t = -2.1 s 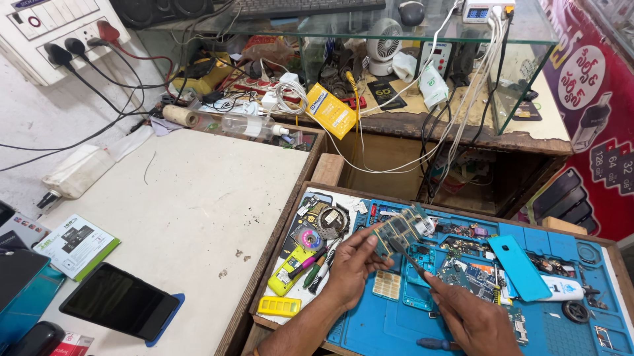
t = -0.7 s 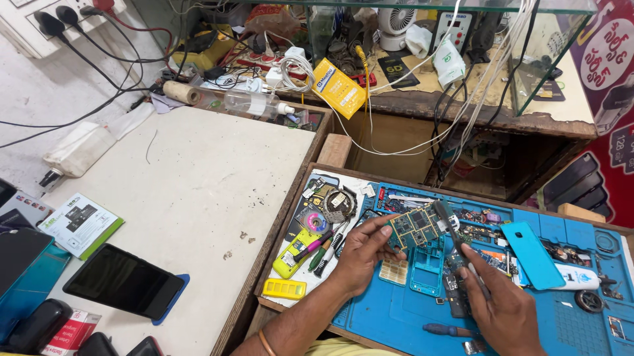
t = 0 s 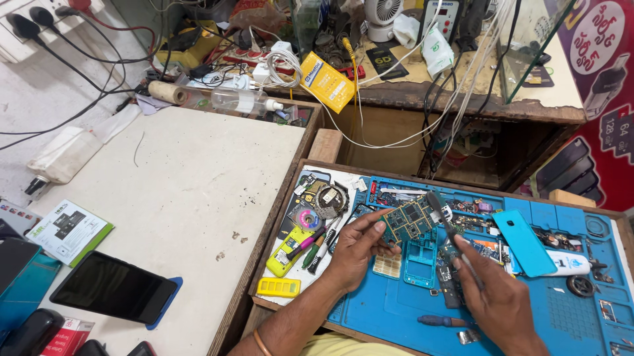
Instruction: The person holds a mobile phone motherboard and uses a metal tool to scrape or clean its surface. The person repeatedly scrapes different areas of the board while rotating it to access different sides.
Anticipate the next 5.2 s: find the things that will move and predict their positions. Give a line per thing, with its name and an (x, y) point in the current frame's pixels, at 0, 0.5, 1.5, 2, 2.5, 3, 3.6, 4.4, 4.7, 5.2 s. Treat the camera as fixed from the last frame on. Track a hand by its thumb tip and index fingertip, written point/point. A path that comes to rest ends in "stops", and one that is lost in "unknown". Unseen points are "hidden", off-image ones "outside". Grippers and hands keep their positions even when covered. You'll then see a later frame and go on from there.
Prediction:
green phone motherboard: (413, 219) (408, 209) (422, 257) (422, 261) (429, 258) (431, 254) (431, 255) stops
grey and white cleaning brush: (457, 242) (444, 263) (481, 239) (478, 239) (485, 238) (489, 236) (489, 237) (491, 238) (489, 239) (486, 240)
left hand: (381, 224)/(393, 212) (375, 220)/(386, 206) (390, 237)/(404, 231) (392, 238)/(406, 232) (392, 240)/(407, 226) (384, 232)/(405, 225) (384, 233)/(404, 233) (387, 232)/(393, 237) (388, 234)/(391, 237) (393, 238)/(389, 247)
right hand: (456, 268)/(459, 238) (444, 284)/(438, 253) (442, 297)/(460, 246) (437, 293)/(454, 244) (444, 291)/(463, 244) (445, 290)/(465, 243) (445, 291)/(466, 243) (447, 290)/(468, 243) (444, 290)/(465, 244) (442, 293)/(462, 245)

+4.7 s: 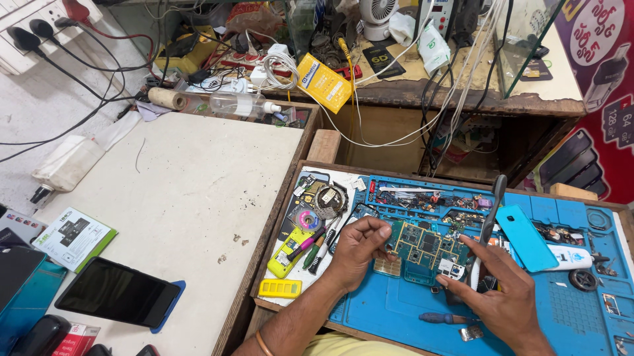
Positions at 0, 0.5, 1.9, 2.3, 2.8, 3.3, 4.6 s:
green phone motherboard: (428, 249) (426, 253) (421, 261) (412, 246) (396, 219) stops
grey and white cleaning brush: (486, 231) (483, 232) (473, 235) (492, 229) (446, 245) (432, 247) (445, 238)
left hand: (386, 229)/(389, 232) (390, 233)/(388, 242) (395, 237)/(412, 240) (382, 224)/(407, 230) (364, 214)/(388, 208) (363, 212)/(389, 214) (366, 215)/(391, 217)
right hand: (444, 284)/(463, 237) (441, 287)/(460, 239) (438, 294)/(453, 243) (449, 280)/(466, 234) (455, 275)/(449, 243) (445, 278)/(435, 246) (454, 269)/(450, 237)

